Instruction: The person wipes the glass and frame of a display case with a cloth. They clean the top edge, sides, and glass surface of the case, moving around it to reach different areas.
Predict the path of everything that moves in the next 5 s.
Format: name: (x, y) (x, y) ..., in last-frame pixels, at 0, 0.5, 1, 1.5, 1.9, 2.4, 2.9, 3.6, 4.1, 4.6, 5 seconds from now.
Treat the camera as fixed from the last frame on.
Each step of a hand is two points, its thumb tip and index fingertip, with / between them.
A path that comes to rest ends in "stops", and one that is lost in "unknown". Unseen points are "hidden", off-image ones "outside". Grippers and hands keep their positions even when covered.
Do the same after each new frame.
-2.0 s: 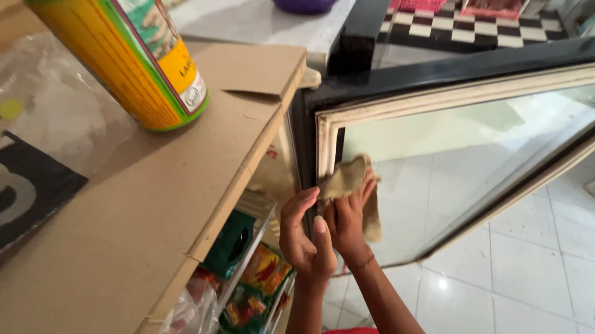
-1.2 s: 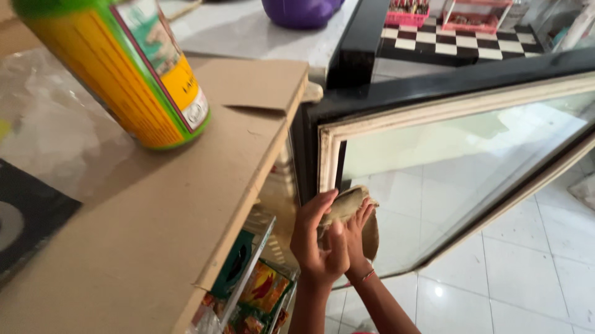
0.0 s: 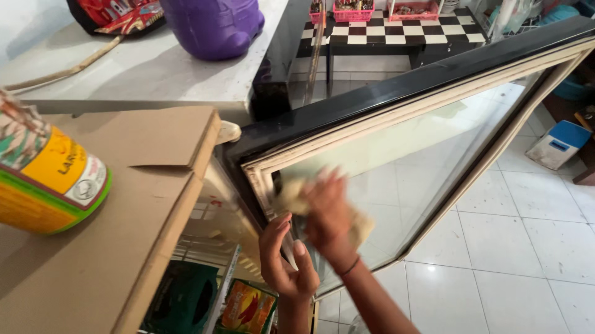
olive-tan cleaning cloth: (321, 209) (477, 126) (459, 126) (450, 154) (411, 188) (351, 234) (344, 238) (460, 168) (440, 184) (440, 201) (437, 223)
left hand: (295, 241)/(282, 222) (381, 194)/(363, 176) (435, 157)/(417, 140) (424, 171)/(409, 159) (392, 200)/(374, 191) (323, 271)/(304, 254) (323, 277)/(312, 257) (381, 220)/(377, 207) (444, 178)/(441, 166) (443, 163)/(444, 150) (482, 92)/(448, 68)
right hand: (314, 205)/(312, 182) (469, 129)/(495, 113) (457, 135)/(468, 116) (443, 164)/(441, 156) (392, 200)/(389, 190) (330, 248)/(324, 237) (321, 255)/(317, 241) (435, 182)/(460, 159) (423, 200)/(430, 188) (422, 213)/(422, 203) (417, 217)/(415, 207)

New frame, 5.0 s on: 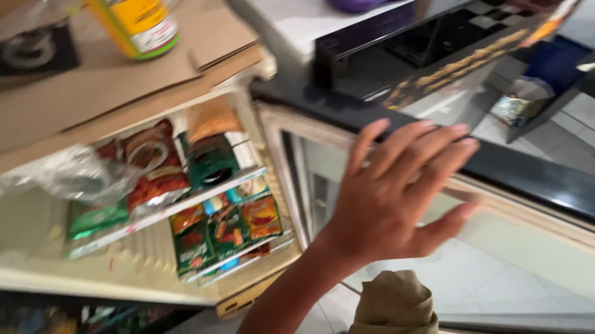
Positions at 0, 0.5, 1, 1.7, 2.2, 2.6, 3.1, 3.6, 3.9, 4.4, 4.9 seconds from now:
olive-tan cleaning cloth: (395, 304) (340, 332) (285, 322) outside outside outside (195, 187) (238, 195) (210, 225) (236, 189) (149, 213)
left hand: (487, 201)/(477, 135) (442, 289)/(440, 228) (103, 294)/(86, 263) outside outside outside outside (194, 181)/(195, 151) (192, 180)/(199, 155) (158, 198)/(155, 168) (16, 249)/(18, 221)
right hand: (387, 280)/(397, 274) (337, 215)/(350, 206) (203, 281)/(209, 273) outside outside outside (172, 220)/(180, 198) (230, 204)/(238, 190) (204, 223)/(214, 208) (239, 192)/(244, 180) (139, 215)/(154, 197)

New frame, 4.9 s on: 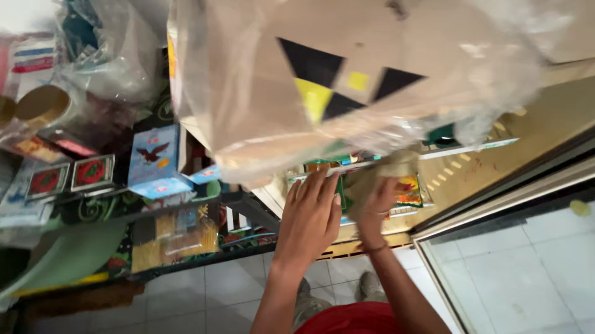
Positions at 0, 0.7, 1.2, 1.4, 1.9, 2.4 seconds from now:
olive-tan cleaning cloth: (381, 183) (369, 213) (517, 130) (489, 145) (492, 149) (477, 164)
left hand: (335, 201)/(333, 175) (354, 197)/(365, 172) (461, 155)/(464, 139) (451, 152)/(459, 134) (420, 164)/(419, 151) (423, 166)/(421, 150)
right hand: (370, 184)/(389, 168) (378, 213)/(378, 200) (467, 156)/(505, 143) (460, 166)/(476, 155) (480, 157)/(473, 159) (492, 162)/(485, 162)

